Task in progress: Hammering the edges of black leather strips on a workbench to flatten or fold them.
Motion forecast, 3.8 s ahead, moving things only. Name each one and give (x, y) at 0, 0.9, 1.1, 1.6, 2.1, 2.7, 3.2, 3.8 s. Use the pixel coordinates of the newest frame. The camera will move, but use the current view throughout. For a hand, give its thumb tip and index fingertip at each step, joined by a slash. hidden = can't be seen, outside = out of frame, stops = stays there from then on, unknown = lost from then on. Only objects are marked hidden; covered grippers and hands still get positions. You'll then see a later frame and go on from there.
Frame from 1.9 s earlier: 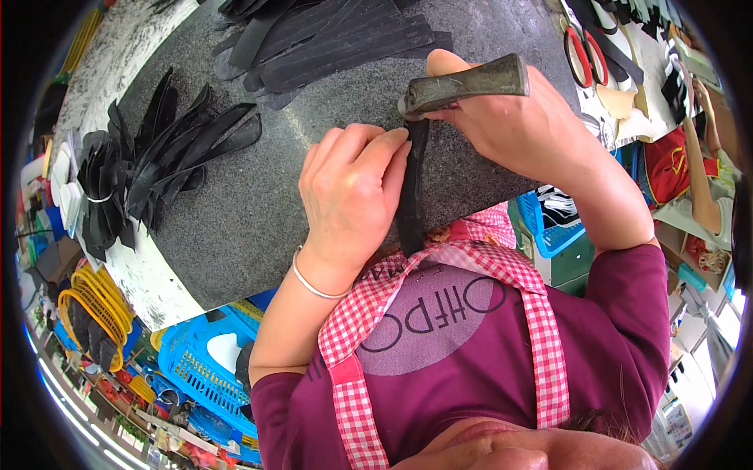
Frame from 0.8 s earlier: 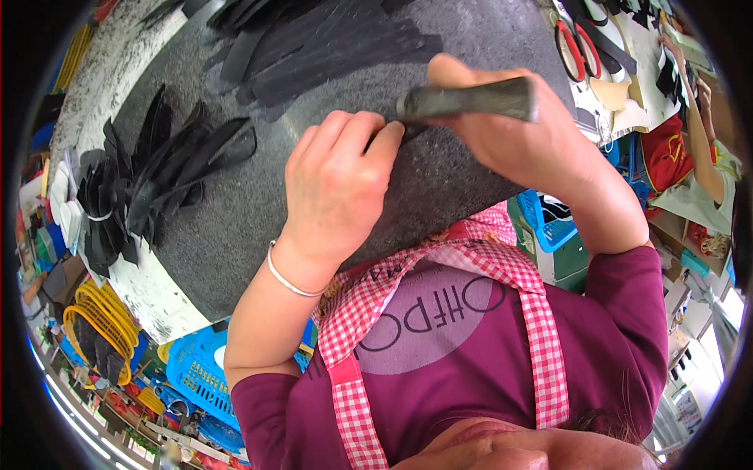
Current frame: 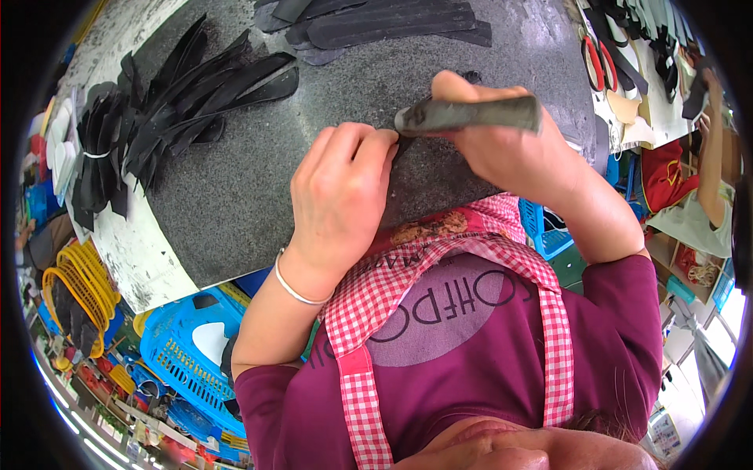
metal hammer: (471, 115) (447, 135) (435, 138) (484, 128) (530, 14) outside (528, 130) (523, 105)
black leather strip: (402, 145) (391, 158) (422, 120) (437, 108) hidden hidden hidden hidden
black leather strip: hidden hidden hidden hidden (379, 45) (471, 165) (446, 125) (445, 132)
left hand: (382, 156)/(386, 142) (368, 171)/(367, 162) (365, 184)/(364, 175) (395, 167)/(397, 140) (156, 126)/(142, 100) (448, 186)/(457, 171) (438, 123)/(446, 99) (425, 135)/(440, 114)
right hand: (440, 121)/(441, 109) (419, 132)/(398, 119) (412, 144)/(405, 124) (451, 136)/(455, 119) (479, 22)/(492, 12) (444, 17)/(458, 3) (501, 130)/(515, 116) (500, 114)/(507, 101)

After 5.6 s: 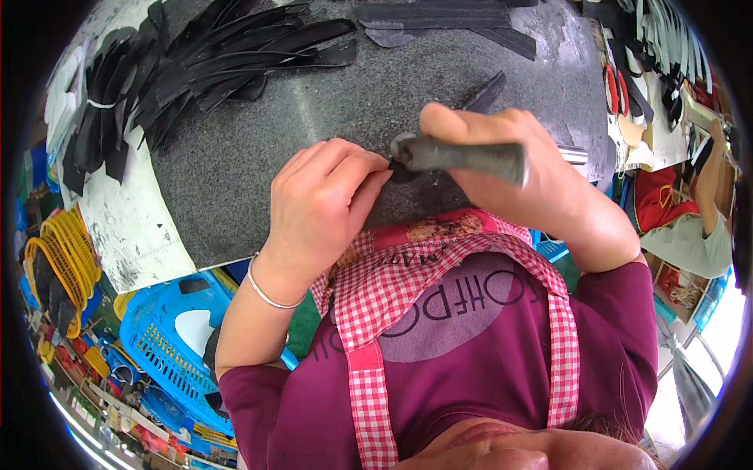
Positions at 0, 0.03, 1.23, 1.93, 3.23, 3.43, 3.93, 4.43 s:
metal hammer: (461, 156) (465, 143) (497, 133) (521, 133) (518, 110) (512, 105) (510, 94) (489, 103)
black leather strip: (468, 108) (475, 99) (390, 128) (416, 176) (420, 172) (421, 170) (420, 172) (422, 178)
left hand: (379, 176)/(377, 168) (380, 176)/(377, 168) (373, 92)/(379, 71) (425, 108)/(429, 100) (410, 116)/(424, 107) (416, 116)/(423, 104) (416, 121)/(422, 108) (416, 128)/(420, 113)
right hand: (435, 150)/(423, 132) (434, 151)/(422, 132) (465, 155)/(474, 137) (486, 142)/(503, 128) (486, 110)/(487, 98) (484, 106)/(488, 99) (473, 100)/(479, 77) (462, 108)/(470, 85)

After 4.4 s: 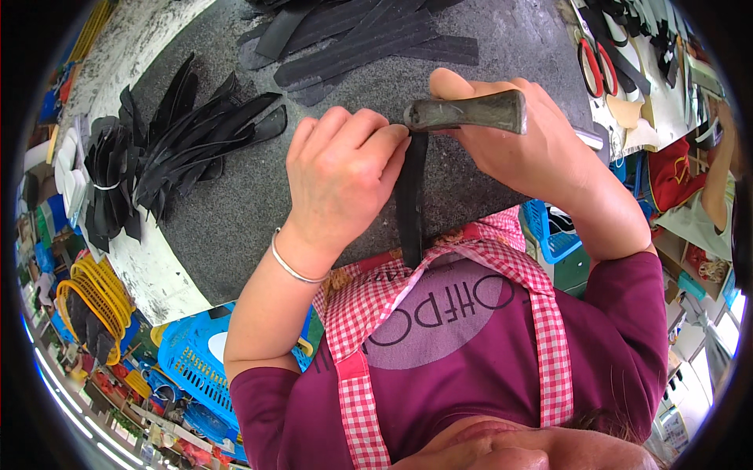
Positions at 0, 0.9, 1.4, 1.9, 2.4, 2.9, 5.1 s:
metal hammer: (468, 113) (463, 126) (502, 102) (497, 78) (469, 100) (431, 125) (535, 16)
black leather strip: (411, 197) (414, 203) (420, 134) (426, 121) (405, 138) (382, 155) hidden
left hand: (400, 146)/(400, 132) (401, 164)/(399, 151) (399, 136)/(396, 131) (399, 136)/(409, 118) (377, 157)/(386, 139) (361, 168)/(363, 157) (266, 91)/(266, 64)
right hand: (441, 122)/(444, 98) (438, 129)/(444, 106) (460, 123)/(470, 108) (462, 97)/(472, 78) (440, 114)/(444, 93) (413, 130)/(411, 112) (488, 38)/(499, 20)

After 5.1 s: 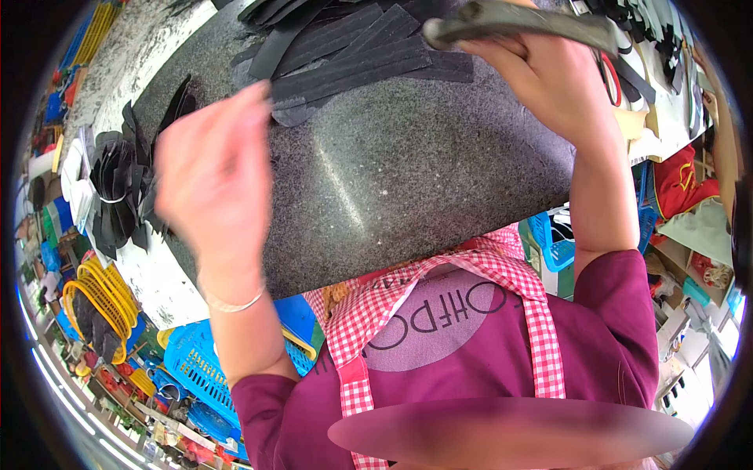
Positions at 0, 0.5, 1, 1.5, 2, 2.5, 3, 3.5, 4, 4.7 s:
metal hammer: (522, 25) (397, 12) (508, 129) (530, 117) (511, 135) (513, 133) (508, 135) (538, 135) (514, 119) (479, 162)
black leather strip: (351, 73) (347, 143) (428, 155) (434, 152) (390, 173) (382, 175) (378, 172) (443, 155) (430, 164) (407, 191)
black leather strip: hidden (367, 82) (367, 82) (367, 82) (283, 148) (305, 170) stops
left hand: (257, 114)/(255, 89) (422, 174)/(428, 159) (416, 155)/(422, 135) (409, 160)/(431, 140) (341, 178)/(333, 165) (347, 223)/(335, 190) (323, 149)/(339, 120) (431, 152)/(439, 140) (415, 167)/(426, 154) (383, 200)/(388, 189)
right hand: (473, 51)/(484, 32) (411, 26)/(425, 5) (474, 143)/(487, 127) (482, 130)/(499, 115) (487, 139)/(489, 129) (481, 139)/(492, 129) (477, 140)/(485, 128) (494, 140)/(511, 129) (481, 134)/(485, 120) (455, 171)/(452, 157)

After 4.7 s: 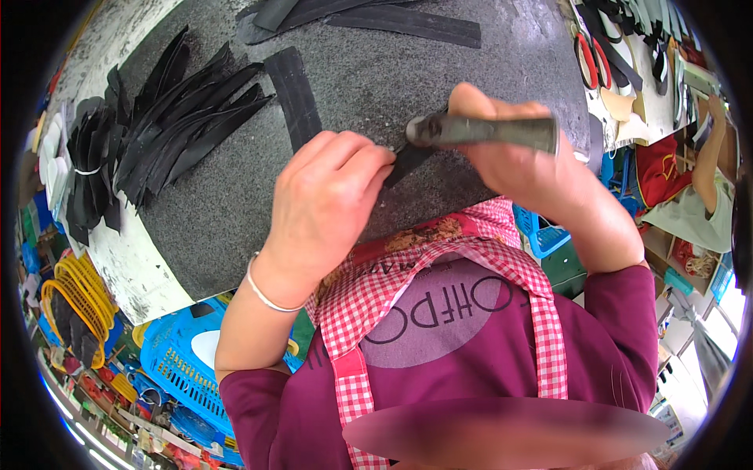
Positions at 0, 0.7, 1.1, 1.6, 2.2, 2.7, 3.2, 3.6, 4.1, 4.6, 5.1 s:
metal hammer: (485, 132) (430, 171) (428, 172) (406, 193) (538, 136) (511, 122) (510, 122) (511, 106) (506, 91) (490, 104) (476, 103)
black leather strip: (406, 163) (376, 185) (375, 192) (423, 111) (403, 157) (421, 182) (416, 188) (419, 185) (420, 186) stops
left hand: (381, 172)/(387, 159) (348, 204)/(349, 191) (357, 212)/(350, 201) (355, 207)/(333, 190) (365, 81)/(379, 66) (414, 109)/(422, 98) (405, 121)/(424, 110) (412, 125)/(420, 110) (414, 129)/(418, 114) (413, 131)/(412, 120) (412, 138)/(411, 125)
right hand: (459, 141)/(458, 124) (409, 174)/(408, 156) (399, 176)/(388, 162) (389, 187)/(384, 167) (492, 157)/(505, 137) (482, 132)/(494, 118) (488, 111)/(498, 103) (485, 109)/(488, 96) (473, 103)/(482, 89) (466, 107)/(469, 84) (459, 112)/(462, 94)

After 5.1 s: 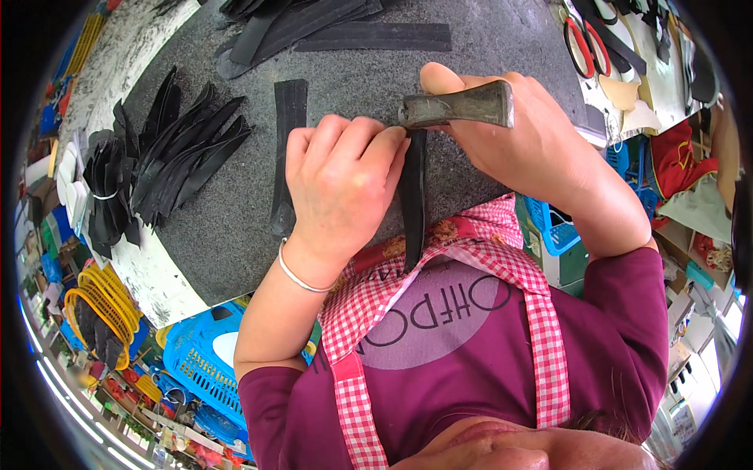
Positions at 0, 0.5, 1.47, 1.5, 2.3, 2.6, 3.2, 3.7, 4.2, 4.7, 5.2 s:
metal hammer: (459, 107) (461, 122) (513, 85) (502, 93) (455, 145) (439, 122) (410, 146) (417, 181) (491, 102) (464, 45) (521, 104)
black leather strip: (413, 197) (416, 201) (442, 117) (439, 119) (399, 150) (385, 163) (380, 178) (417, 120) (394, 140) hidden hidden
black leather strip: (285, 153) (285, 153) (285, 153) (285, 153) (285, 153) (285, 153) (285, 153) (285, 153) (285, 153) (283, 105) (315, 162)
left hand: (400, 147)/(397, 134) (399, 155)/(400, 141) (412, 119)/(418, 107) (414, 116)/(421, 102) (380, 160)/(385, 149) (366, 178)/(364, 169) (361, 200)/(362, 186) (374, 209)/(372, 199) (373, 177)/(375, 169) (301, 119)/(279, 113) (407, 139)/(405, 130)
right hand: (443, 118)/(442, 99) (437, 124)/(439, 103) (478, 100)/(484, 86) (479, 102)/(484, 89) (434, 140)/(422, 125) (415, 142)/(407, 128) (403, 156)/(391, 139) (408, 179)/(403, 164) (453, 118)/(466, 109) (439, 61)/(457, 51) (483, 113)/(500, 100)

